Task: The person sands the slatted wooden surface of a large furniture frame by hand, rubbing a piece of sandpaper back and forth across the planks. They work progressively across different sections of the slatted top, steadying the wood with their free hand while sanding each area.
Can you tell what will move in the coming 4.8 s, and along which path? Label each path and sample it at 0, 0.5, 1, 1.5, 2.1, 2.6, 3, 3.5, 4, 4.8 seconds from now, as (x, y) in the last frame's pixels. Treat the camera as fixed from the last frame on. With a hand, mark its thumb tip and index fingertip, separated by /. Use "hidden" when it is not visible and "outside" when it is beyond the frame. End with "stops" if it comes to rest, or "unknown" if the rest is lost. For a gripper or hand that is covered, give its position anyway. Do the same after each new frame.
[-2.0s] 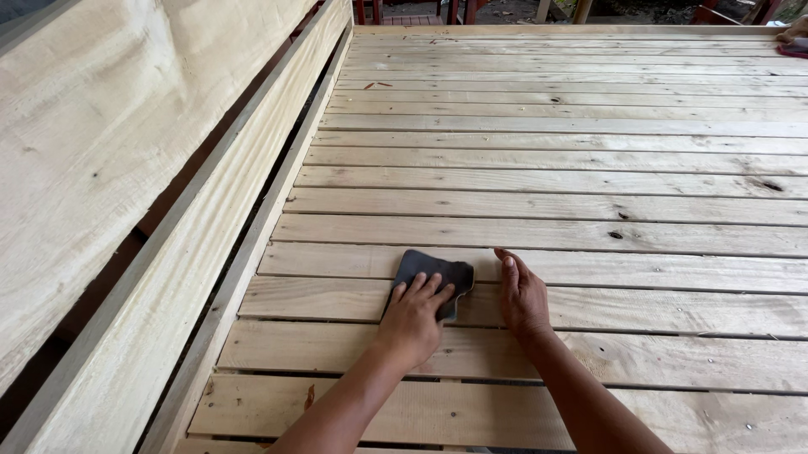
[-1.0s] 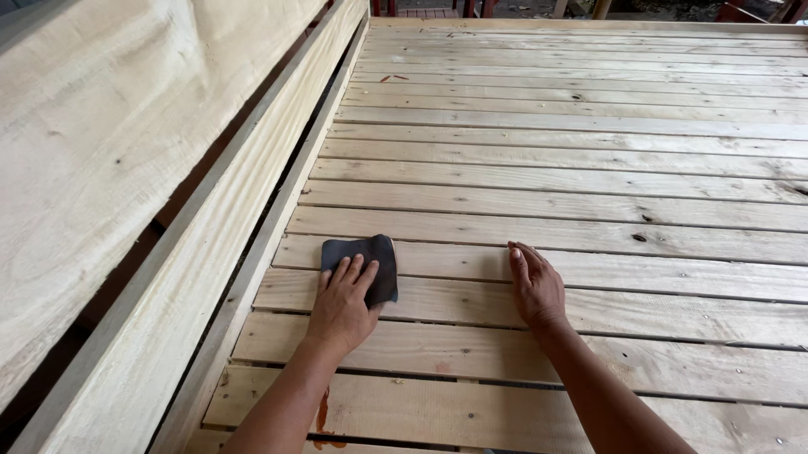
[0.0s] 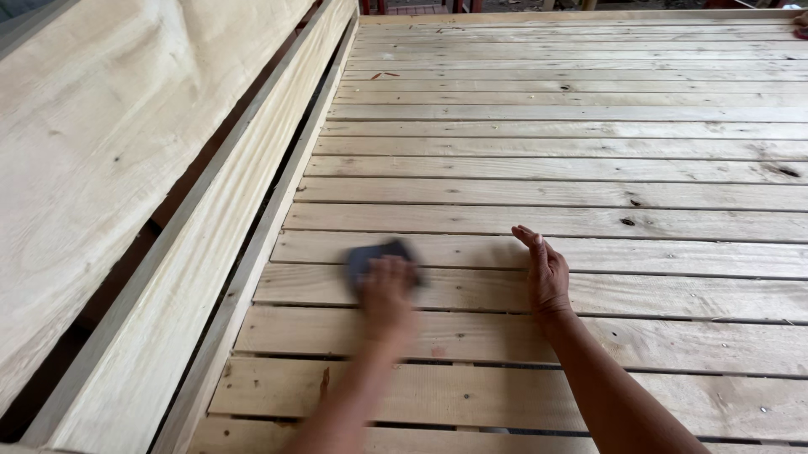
dark gray sandpaper sheet: (383, 269) (300, 293) (273, 299) (264, 300) (279, 293) (290, 300) (291, 282) (335, 280) (397, 263) (441, 271)
left hand: (409, 289)/(401, 253) (335, 304)/(323, 273) (311, 309)/(296, 273) (303, 306)/(300, 280) (313, 300)/(312, 275) (324, 313)/(319, 287) (326, 287)/(320, 265) (371, 295)/(365, 269) (430, 281)/(420, 253) (462, 300)/(460, 264)
right hand: (538, 231)/(515, 230) (488, 242)/(476, 244) (471, 240)/(456, 243) (469, 238)/(452, 245) (462, 242)/(446, 251) (460, 244)/(446, 254) (460, 242)/(445, 254) (477, 235)/(457, 240) (493, 227)/(471, 220) (528, 226)/(503, 224)

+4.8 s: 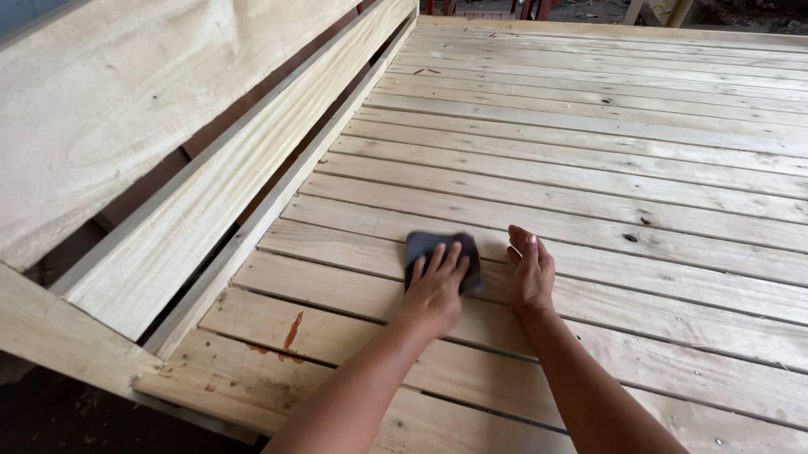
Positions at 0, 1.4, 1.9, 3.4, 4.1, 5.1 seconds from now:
dark gray sandpaper sheet: (442, 261) (428, 292) (406, 284) (384, 308) (256, 289) (279, 308)
left hand: (457, 292)/(463, 258) (444, 330)/(450, 294) (426, 313)/(428, 287) (394, 341)/(404, 320) (280, 311)/(290, 280) (291, 335)/(296, 303)
right hand: (534, 230)/(512, 226) (516, 231)/(489, 231) (476, 242)/(454, 245) (460, 262)/(459, 236) (462, 257)/(464, 231) (462, 251)/(469, 224)

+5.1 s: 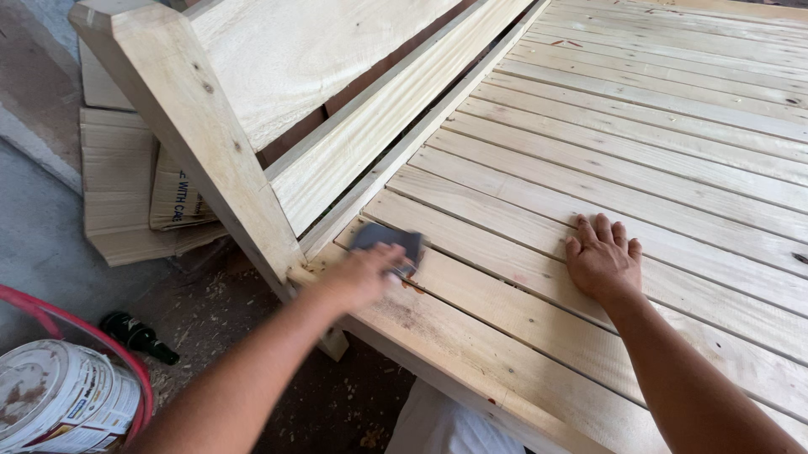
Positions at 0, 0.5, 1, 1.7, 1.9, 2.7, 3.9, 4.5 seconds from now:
dark gray sandpaper sheet: (386, 248) (392, 263) (398, 267) (434, 293) (425, 292) (438, 304) (473, 219) (473, 197)
left hand: (394, 275)/(400, 249) (397, 289)/(405, 271) (395, 294)/(405, 275) (442, 333)/(449, 305) (426, 323)/(432, 308) (436, 339)/(442, 318) (486, 233)/(501, 225) (498, 215)/(500, 196)
right hand: (571, 236)/(582, 211) (570, 236)/(581, 211) (572, 234)/(581, 209) (494, 239)/(503, 208) (494, 239)/(502, 207) (492, 240)/(499, 209) (642, 209)/(612, 212) (652, 211)/(617, 206)

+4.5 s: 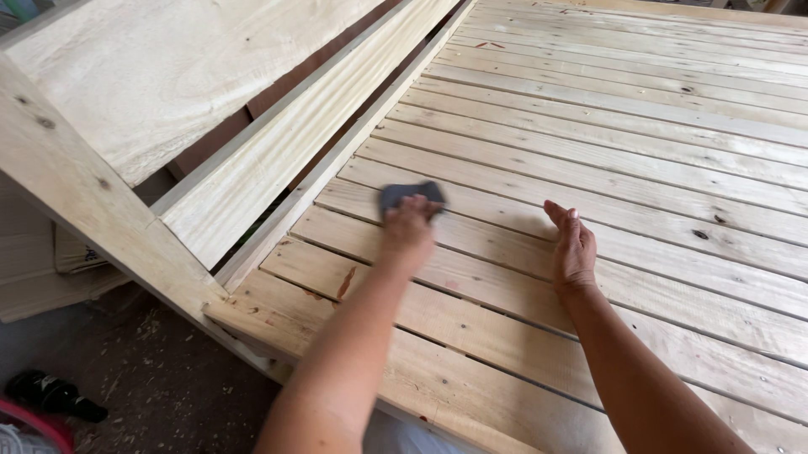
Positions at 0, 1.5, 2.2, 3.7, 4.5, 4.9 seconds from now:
dark gray sandpaper sheet: (412, 203) (474, 236) (335, 225) (427, 249) (593, 309) (511, 280)
left hand: (436, 218)/(438, 199) (493, 268)/(501, 231) (352, 246)/(359, 229) (420, 285)/(423, 292) (593, 349)/(604, 358) (508, 313)/(511, 325)
right hand: (574, 202)/(546, 199) (542, 212)/(521, 210) (539, 210)/(516, 219) (532, 224)/(523, 225) (644, 221)/(606, 229) (718, 253)/(677, 261)

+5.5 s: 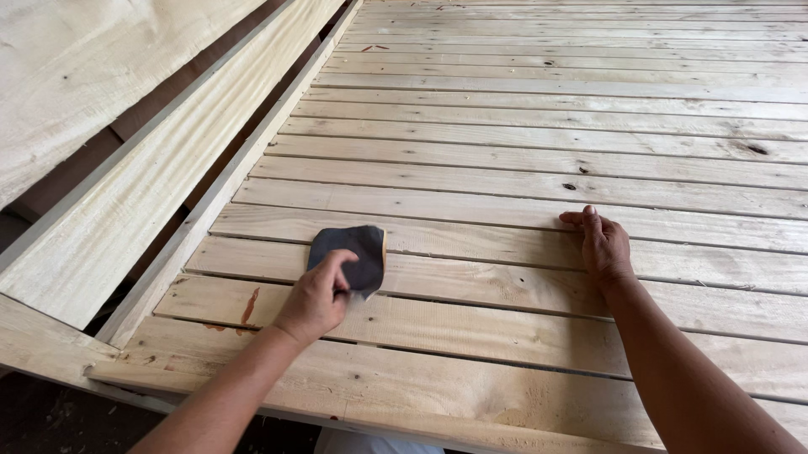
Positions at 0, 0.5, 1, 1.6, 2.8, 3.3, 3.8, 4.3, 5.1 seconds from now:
dark gray sandpaper sheet: (347, 259) (448, 281) (336, 283) (326, 310) (507, 316) (359, 240) (324, 218) (423, 233) (458, 235)
left hand: (351, 290)/(359, 258) (486, 304)/(497, 277) (345, 316)/(373, 269) (333, 348)/(351, 332) (510, 364)/(538, 345) (372, 270)/(388, 246) (334, 238)/(352, 221) (414, 252)/(436, 260) (457, 258)/(470, 264)
right hand: (588, 203)/(563, 217) (580, 203)/(561, 214) (563, 206)/(553, 214) (509, 219)/(519, 199) (523, 208)/(518, 201) (555, 220)/(551, 205) (559, 216)/(557, 211) (565, 217)/(560, 217) (559, 228)/(555, 220)

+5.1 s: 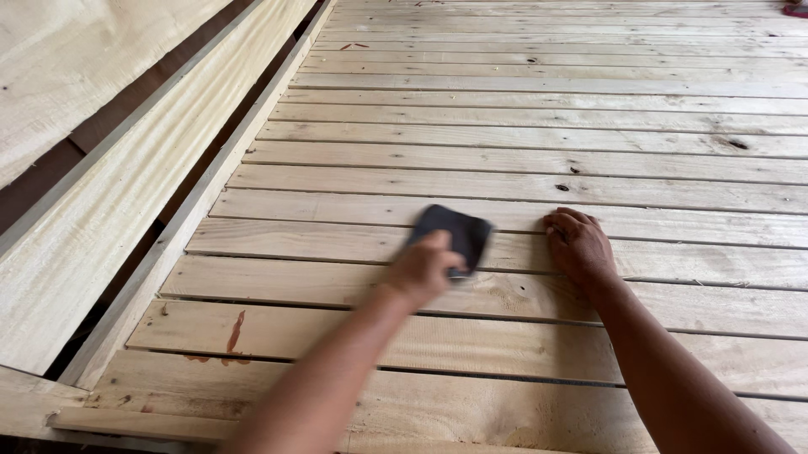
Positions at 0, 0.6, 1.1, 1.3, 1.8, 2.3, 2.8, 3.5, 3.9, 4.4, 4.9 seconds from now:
dark gray sandpaper sheet: (449, 240) (395, 235) (340, 230) (393, 234) (359, 232) (368, 233) (360, 235) (362, 248) (279, 232) (519, 244) (438, 201)
left hand: (449, 263)/(463, 269) (377, 257)/(400, 261) (317, 254)/(347, 258) (372, 249)/(396, 256) (340, 249)/(367, 250) (353, 249)/(376, 255) (360, 263)/(369, 259) (346, 274)/(350, 259) (299, 254)/(299, 241) (537, 264)/(547, 244) (462, 202)/(450, 177)
right hand: (549, 228)/(545, 219) (554, 229)/(547, 215) (559, 228)/(551, 214) (561, 226)/(553, 214) (566, 226)/(558, 211) (568, 227)/(561, 212) (568, 230)/(562, 217) (568, 231)/(561, 220) (566, 231)/(559, 218) (581, 213)/(579, 205) (566, 209)/(559, 203)

